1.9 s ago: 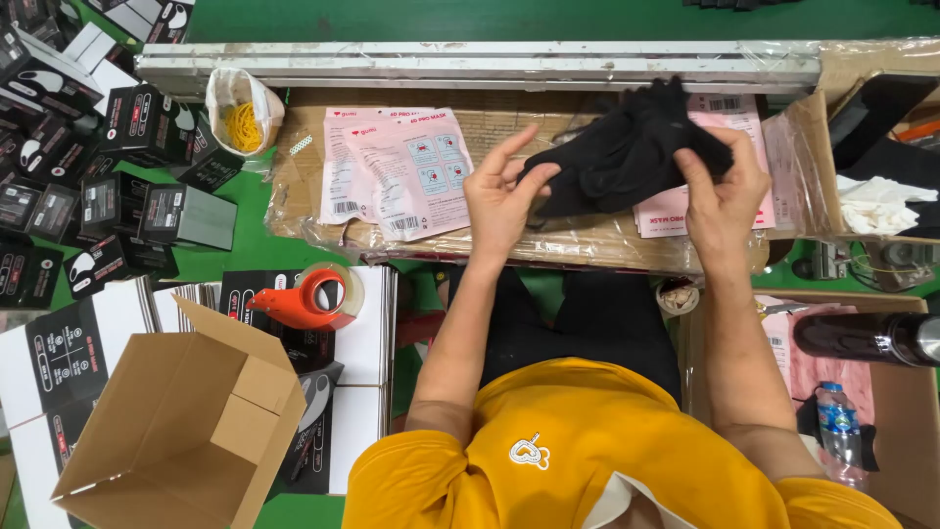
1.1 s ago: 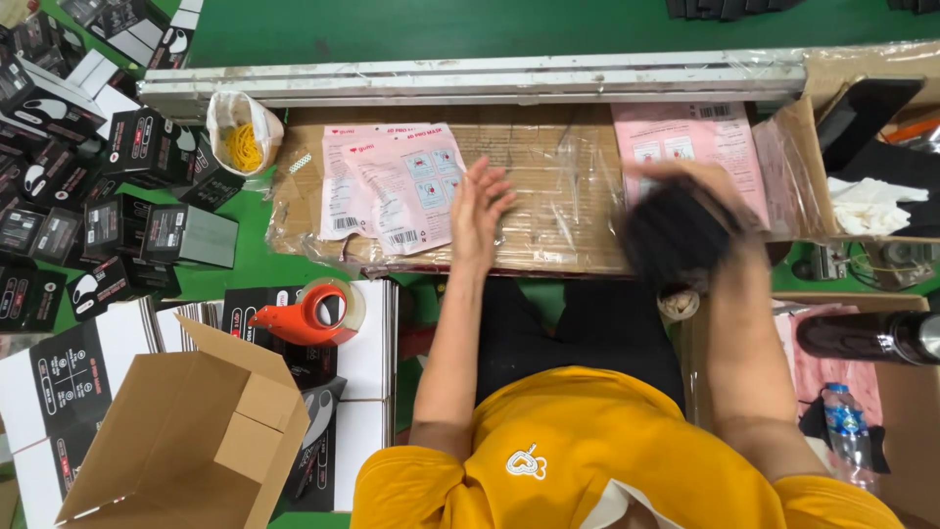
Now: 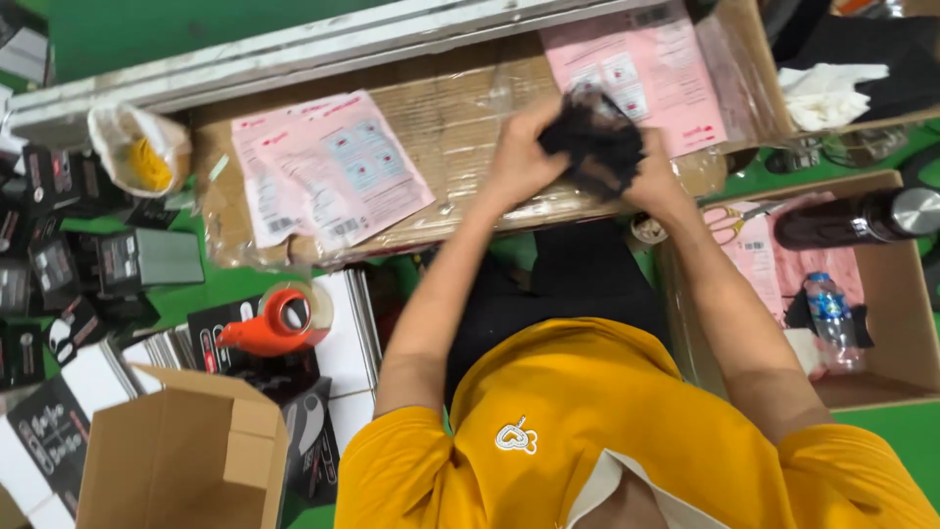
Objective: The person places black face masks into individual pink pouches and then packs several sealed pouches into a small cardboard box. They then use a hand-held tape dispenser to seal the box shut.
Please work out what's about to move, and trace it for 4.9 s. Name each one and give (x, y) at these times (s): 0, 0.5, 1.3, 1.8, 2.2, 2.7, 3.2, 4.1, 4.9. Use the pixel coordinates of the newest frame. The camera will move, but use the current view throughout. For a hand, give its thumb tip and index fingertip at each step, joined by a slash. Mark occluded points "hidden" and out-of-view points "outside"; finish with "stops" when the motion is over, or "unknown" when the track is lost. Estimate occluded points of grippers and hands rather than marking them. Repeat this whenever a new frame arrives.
stack of black face masks: (592, 144) (766, 143) (740, 76) (701, 163) hidden hidden hidden hidden hidden
stack of black face masks: hidden hidden outside outside outside outside outside outside (643, 158)
pink mask pouch: (639, 81) (633, 72) (674, 105) (677, 168) (613, 184) (577, 190) (536, 204) (406, 176) (414, 167)
left hand: (577, 147)/(584, 111) (658, 129)/(652, 131) (637, 74)/(637, 66) (695, 171)/(680, 98) (620, 171)/(630, 116) (583, 156)/(585, 140) (546, 170)/(541, 157) outside (347, 151)/(377, 153)
right hand: (587, 164)/(597, 123) (728, 166)/(767, 124) (701, 102)/(734, 76) (688, 188)/(686, 145) (677, 176)/(641, 155) (598, 156)/(602, 142) (561, 186)/(568, 168) (444, 107)/(439, 74) (582, 75)/(582, 11)

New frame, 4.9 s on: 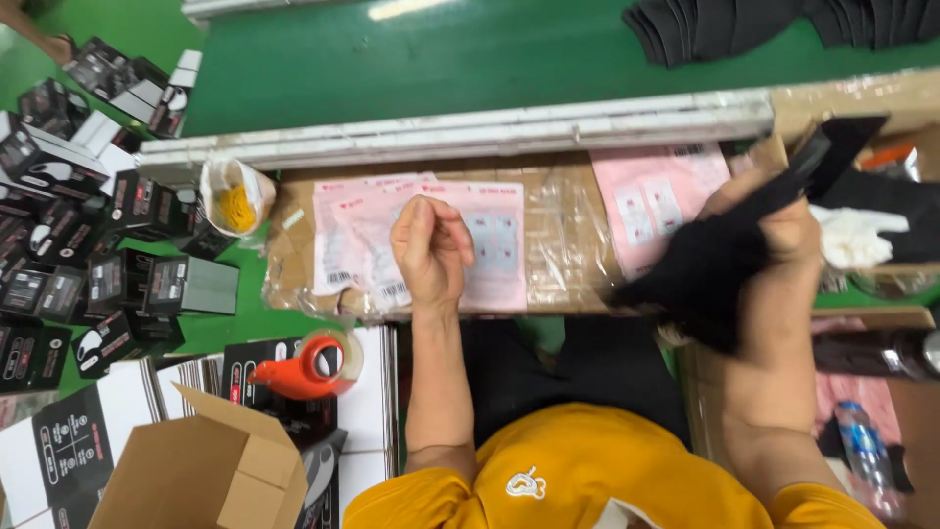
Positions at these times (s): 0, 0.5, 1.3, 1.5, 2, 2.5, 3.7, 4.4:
stack of black face masks: (708, 267) (585, 221) (570, 279) (618, 280) (845, 277) (789, 250) (705, 238) hidden
pink mask pouch: (661, 198) (661, 198) (661, 198) (661, 198) (690, 203) (702, 212) (694, 286) (676, 286)
left hand: (435, 220)/(460, 226) (584, 280)/(568, 228) (560, 294)/(570, 258) (621, 295)/(635, 256) (705, 247)/(708, 241) (722, 239)/(722, 233) (688, 275)/(707, 216) (690, 259)/(686, 251)
right hand: (660, 191)/(666, 141) (604, 232)/(614, 215) (559, 279)/(566, 214) (608, 295)/(616, 243) (813, 292)/(869, 256) (762, 268)/(770, 254) (710, 283)/(714, 249) (709, 260)/(725, 259)

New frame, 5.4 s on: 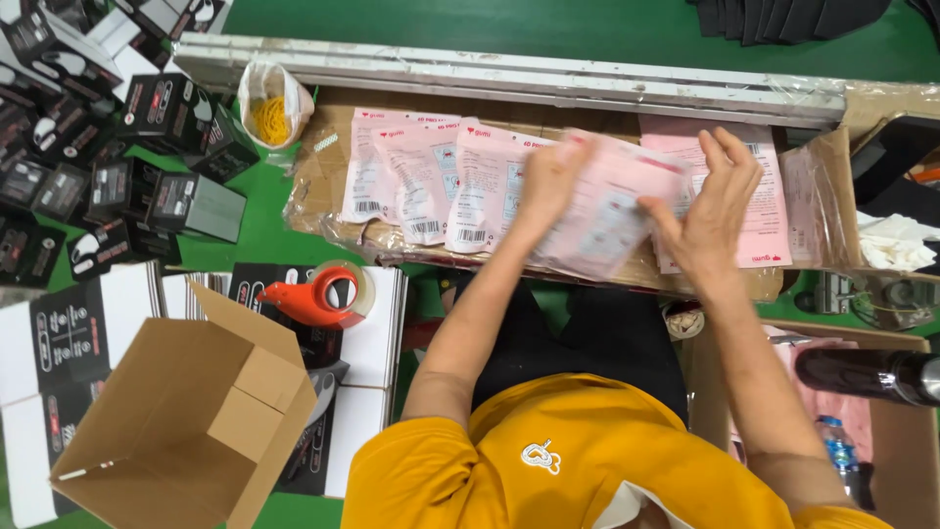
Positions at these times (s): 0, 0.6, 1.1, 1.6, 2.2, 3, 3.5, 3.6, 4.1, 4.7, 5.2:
stack of black face masks: (786, 18) (786, 18) outside (724, 96) (590, 192) (633, 189) (690, 202) (734, 151) (613, 189) (702, 218) (830, 269)
pink mask pouch: (609, 206) (493, 162) (482, 176) stops
pink mask pouch: (727, 191) (727, 191) (727, 191) (727, 191) (727, 191) (727, 191) (727, 191) (727, 191) (727, 191) (727, 191) (760, 165)
left hand: (590, 144)/(580, 178) (523, 102)/(493, 70) outside (638, 148)/(599, 61) (592, 218)/(548, 145) (602, 195)/(569, 152) (540, 179)/(551, 166) (542, 171)/(568, 163) (614, 226)/(598, 192) (696, 203)/(695, 176) (757, 231)/(756, 227)
right hand: (634, 196)/(686, 155) (517, 198)/(532, 141) outside (714, 138)/(737, 92) (588, 222)/(606, 182) (662, 204)/(678, 158) (725, 174)/(732, 150) (738, 156)/(748, 125) (643, 210)/(678, 153) (696, 237)/(710, 220) (794, 281)/(821, 259)

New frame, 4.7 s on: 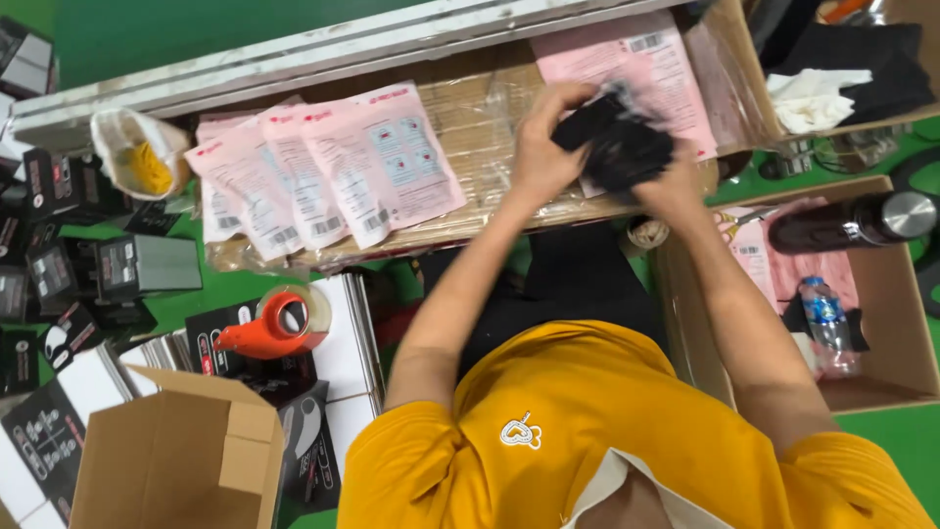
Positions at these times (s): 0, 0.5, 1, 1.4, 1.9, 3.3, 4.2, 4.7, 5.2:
stack of black face masks: (617, 143) (757, 159) (713, 114) (686, 154) hidden hidden hidden hidden hidden
stack of black face masks: outside outside outside outside outside outside outside (569, 123) (572, 119)
pink mask pouch: (624, 81) (658, 71) (679, 68) (648, 189) (629, 199) (422, 154) (427, 131) stops
left hand: (602, 132)/(593, 102) (681, 137)/(679, 133) (719, 108)/(708, 16) (682, 195)/(696, 119) (650, 160)/(651, 147) (358, 72)/(282, 61) (516, 52)/outside (551, 154)/(514, 61) (573, 146)/(521, 59)
right hand: (621, 161)/(631, 139) (722, 182)/(746, 152) (740, 142)/(753, 87) (680, 182)/(667, 159) (668, 173)/(681, 140) (437, 188)/(425, 136) (598, 17)/outside (590, 179)/(617, 82) (574, 144)/(594, 103)

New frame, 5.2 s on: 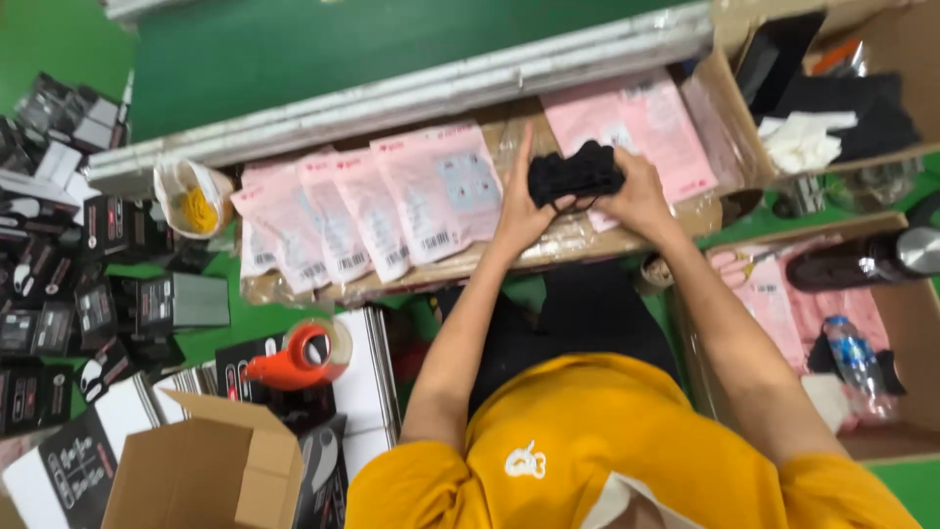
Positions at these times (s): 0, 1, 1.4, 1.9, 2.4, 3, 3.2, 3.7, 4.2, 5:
stack of black face masks: (574, 175) (581, 181) (586, 210) (743, 179) (717, 180) (711, 127) (743, 125) (720, 191) hidden hidden
pink mask pouch: (634, 135) (634, 135) (634, 135) (634, 135) (646, 118) (622, 107) (665, 110) (709, 218) (641, 228) (485, 197)
left hand: (579, 198)/(527, 124) (594, 228)/(579, 186) (582, 222)/(576, 172) (657, 164)/(657, 151) (685, 175)/(677, 165) (643, 127)/(643, 67) (650, 138)/(660, 70) (668, 194)/(666, 138) (641, 207)/(639, 182) (447, 138)/(414, 120)
right hand: (581, 196)/(597, 159) (619, 180)/(630, 155) (592, 215)/(598, 168) (718, 196)/(735, 180) (691, 193)/(708, 173) (686, 149)/(701, 133) (722, 143)/(755, 114) (718, 226)/(714, 193) (676, 224)/(653, 208) (493, 220)/(522, 142)

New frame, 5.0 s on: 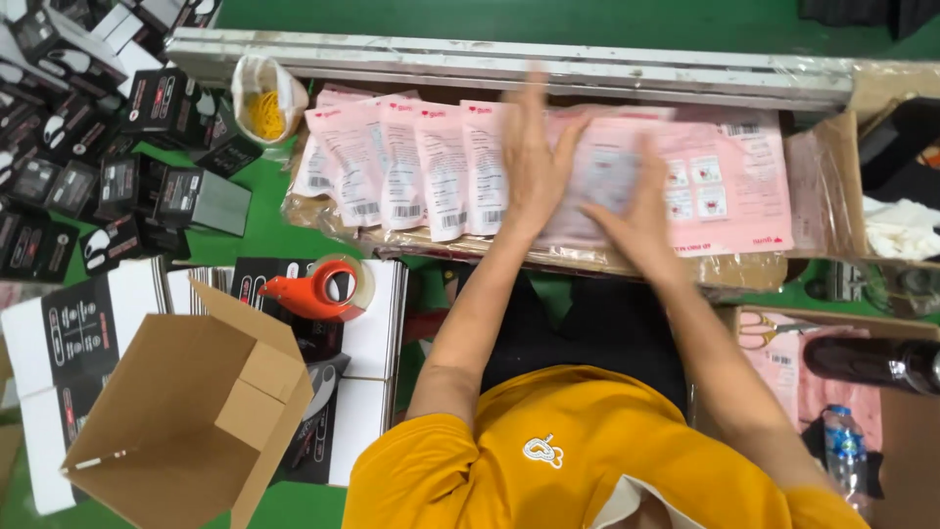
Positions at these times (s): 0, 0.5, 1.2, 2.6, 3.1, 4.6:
stack of black face masks: (867, 12) (867, 12) (632, 147) (665, 166) (606, 208) (806, 243)
pink mask pouch: (599, 179) (521, 147) (504, 151) stops
left hand: (578, 106)/(548, 77) (561, 173)/(555, 144) (628, 189)/(622, 79) (550, 187)/(555, 158) (597, 223)/(593, 170) (767, 213)/(776, 202)
right hand: (580, 205)/(642, 134) outside (673, 174)/(662, 94) (695, 170)/(705, 143) (628, 210)/(665, 140) (789, 245)/(799, 235)

